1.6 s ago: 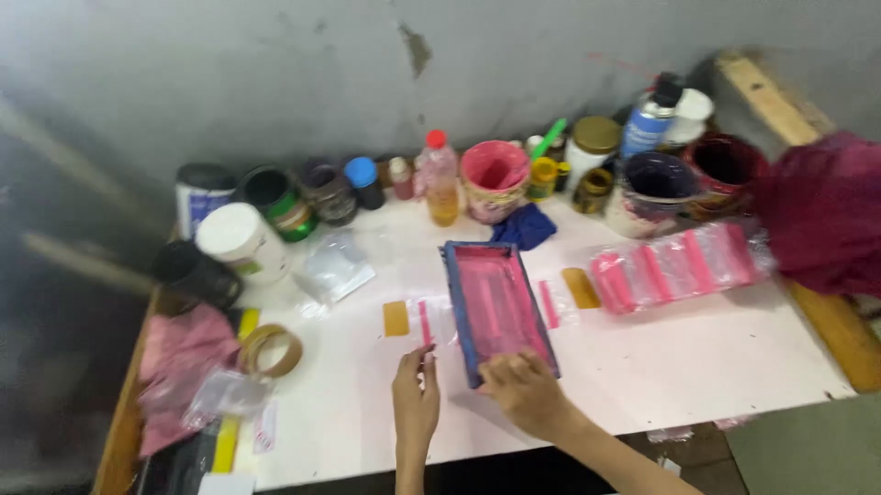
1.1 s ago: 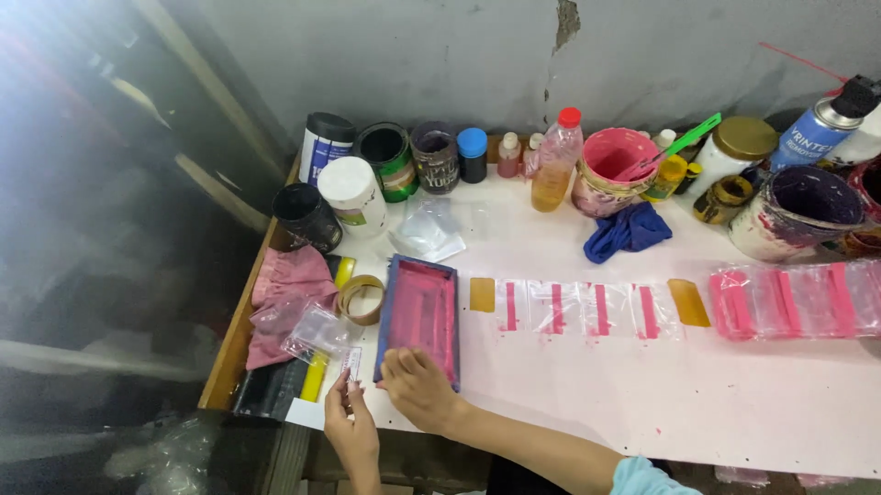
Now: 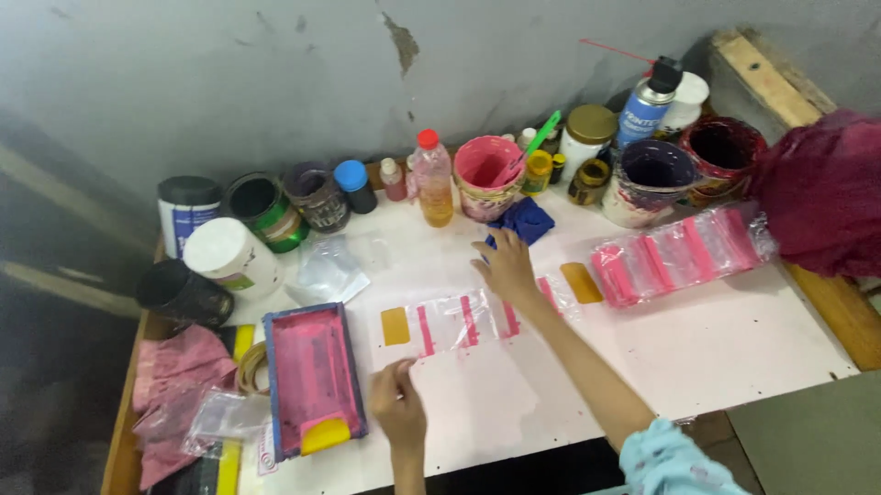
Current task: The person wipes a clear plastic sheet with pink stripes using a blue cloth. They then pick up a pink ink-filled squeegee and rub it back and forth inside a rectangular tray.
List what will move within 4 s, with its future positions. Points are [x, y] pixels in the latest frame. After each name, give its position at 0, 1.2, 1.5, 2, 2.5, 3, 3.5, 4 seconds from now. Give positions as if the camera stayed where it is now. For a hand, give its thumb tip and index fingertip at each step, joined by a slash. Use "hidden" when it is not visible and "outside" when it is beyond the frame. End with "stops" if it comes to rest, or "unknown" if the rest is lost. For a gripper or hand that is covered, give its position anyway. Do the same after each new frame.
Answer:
blue cloth: [524, 221] [600, 326] [606, 327] [616, 331] [621, 333] [623, 341] [627, 349] [625, 363]
left hand: [404, 366]/[412, 362] [532, 275]/[544, 277] [531, 275]/[539, 279] [538, 273]/[537, 275] [538, 274]/[535, 275] [544, 275]/[533, 275] [547, 276]/[531, 276] [530, 276]/[541, 274]
right hand: [473, 260]/[474, 243] [559, 287]/[554, 287] [568, 288]/[552, 287] [577, 303]/[563, 311] [585, 310]/[565, 320] [587, 307]/[571, 309] [594, 320]/[576, 325] [600, 320]/[577, 316]

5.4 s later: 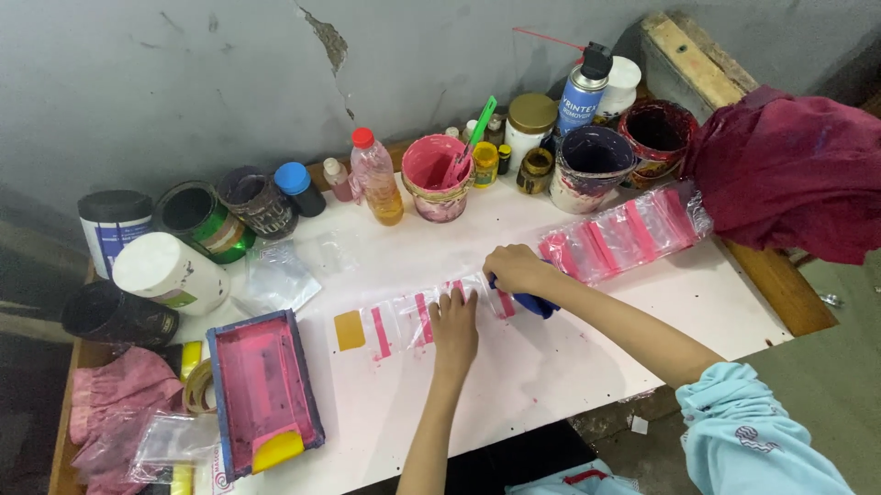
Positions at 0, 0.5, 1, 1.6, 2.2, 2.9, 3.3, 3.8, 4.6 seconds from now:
blue cloth: [534, 298] [518, 300] [525, 307] [538, 321] [529, 322] [554, 348] [550, 384] [548, 379] [540, 378]
left hand: [466, 316]/[473, 296] [473, 257]/[467, 263] [457, 259]/[464, 258] [458, 261]/[463, 258] [456, 260]/[463, 259] [455, 261]/[462, 260] [481, 274]/[460, 265] [466, 270]/[461, 263] [479, 272]/[472, 276]
right hand: [498, 285]/[494, 283] [487, 280]/[485, 276] [503, 307]/[497, 290] [511, 321]/[500, 309] [499, 298]/[493, 299] [519, 330]/[511, 328] [514, 355]/[500, 338] [532, 337]/[526, 327] [513, 339]/[501, 339]

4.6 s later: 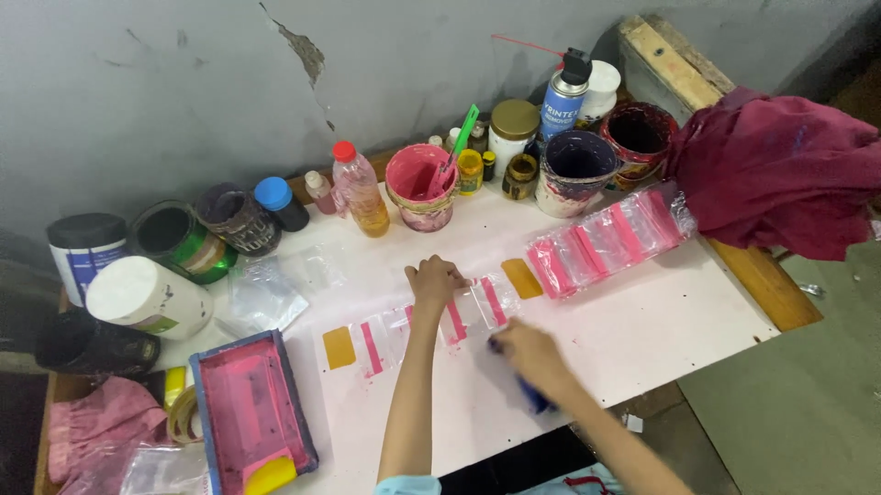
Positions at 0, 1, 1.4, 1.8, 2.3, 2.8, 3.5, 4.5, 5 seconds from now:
blue cloth: [533, 389] [510, 266] [505, 256] [502, 248] [502, 238] [507, 244] [501, 246] [513, 243] [490, 249]
left hand: [467, 282]/[460, 287] [491, 356]/[486, 320] [491, 356]/[489, 322] stops
right hand: [504, 350]/[491, 351] [478, 292]/[476, 300] [470, 284]/[468, 293] [468, 273]/[467, 284] [466, 258]/[467, 266] [470, 261]/[472, 264] [471, 270]/[468, 277] [490, 256]/[488, 264] [457, 267]/[457, 273]

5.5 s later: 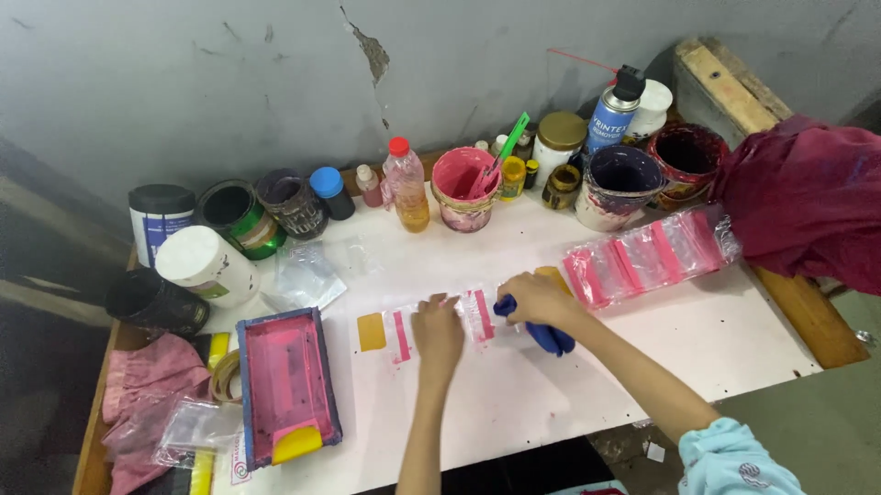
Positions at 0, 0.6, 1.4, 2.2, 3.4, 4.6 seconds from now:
blue cloth: [546, 331] [512, 306] [520, 323] [529, 355] [511, 389] [525, 412]
left hand: [453, 317]/[458, 302] [454, 293]/[449, 287] [454, 295]/[446, 273] [459, 294]/[440, 271] [462, 295]/[439, 271] [468, 297]/[441, 275]
right hand: [507, 322]/[502, 310] [473, 298]/[470, 298] [485, 317]/[485, 314] [499, 359]/[491, 352] [480, 343]/[471, 330] [486, 383]/[471, 349]

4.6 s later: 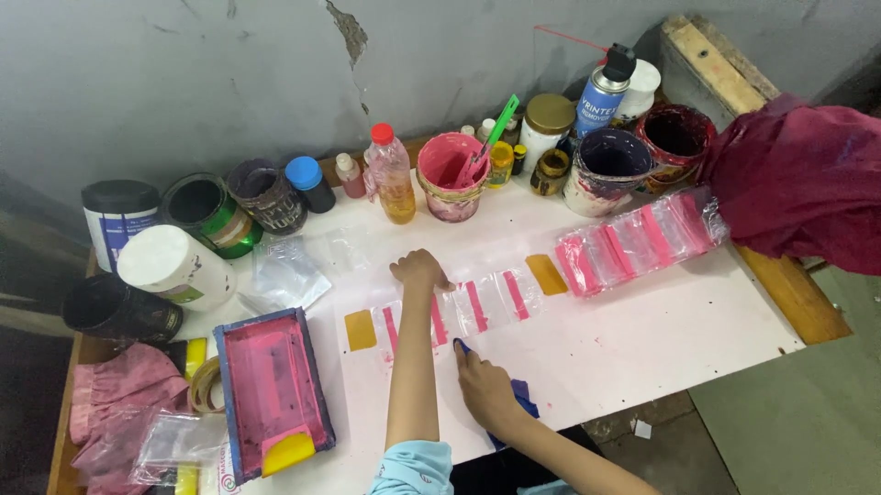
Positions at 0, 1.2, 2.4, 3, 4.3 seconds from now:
blue cloth: [515, 403] [515, 249] [494, 224] [496, 243] [500, 325]
left hand: [454, 289]/[425, 267] [470, 364]/[461, 325] [475, 362]/[467, 328] [475, 363]/[466, 329] [439, 277]/[433, 272]
right hand: [475, 376]/[459, 342] [489, 276]/[469, 300] [462, 259]/[453, 259] [445, 275]/[440, 249] [463, 305]/[451, 301]

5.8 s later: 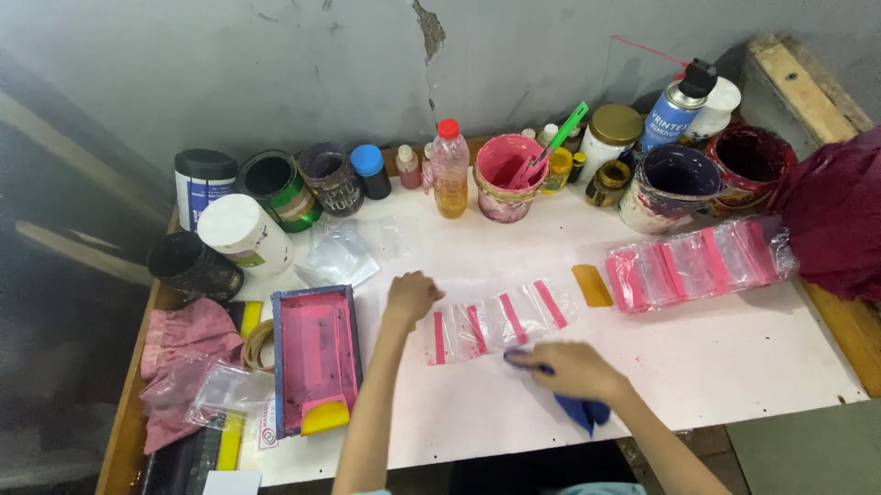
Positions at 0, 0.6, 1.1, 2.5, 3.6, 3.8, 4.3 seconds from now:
clear plastic sheet with pink stripes: [496, 323] [493, 323] [487, 306] [491, 296] stops
left hand: [440, 294]/[434, 295] [418, 314]/[418, 310] [402, 302]/[402, 301] [436, 346]/[445, 331] [434, 359]/[449, 320] [437, 347]/[451, 316] [447, 349]/[453, 327]
right hand: [533, 374]/[511, 361] [553, 273]/[550, 266] [561, 276]/[561, 273] [573, 309]/[570, 303] [583, 307]/[572, 299] [584, 305]/[574, 298] [533, 366]/[528, 340]

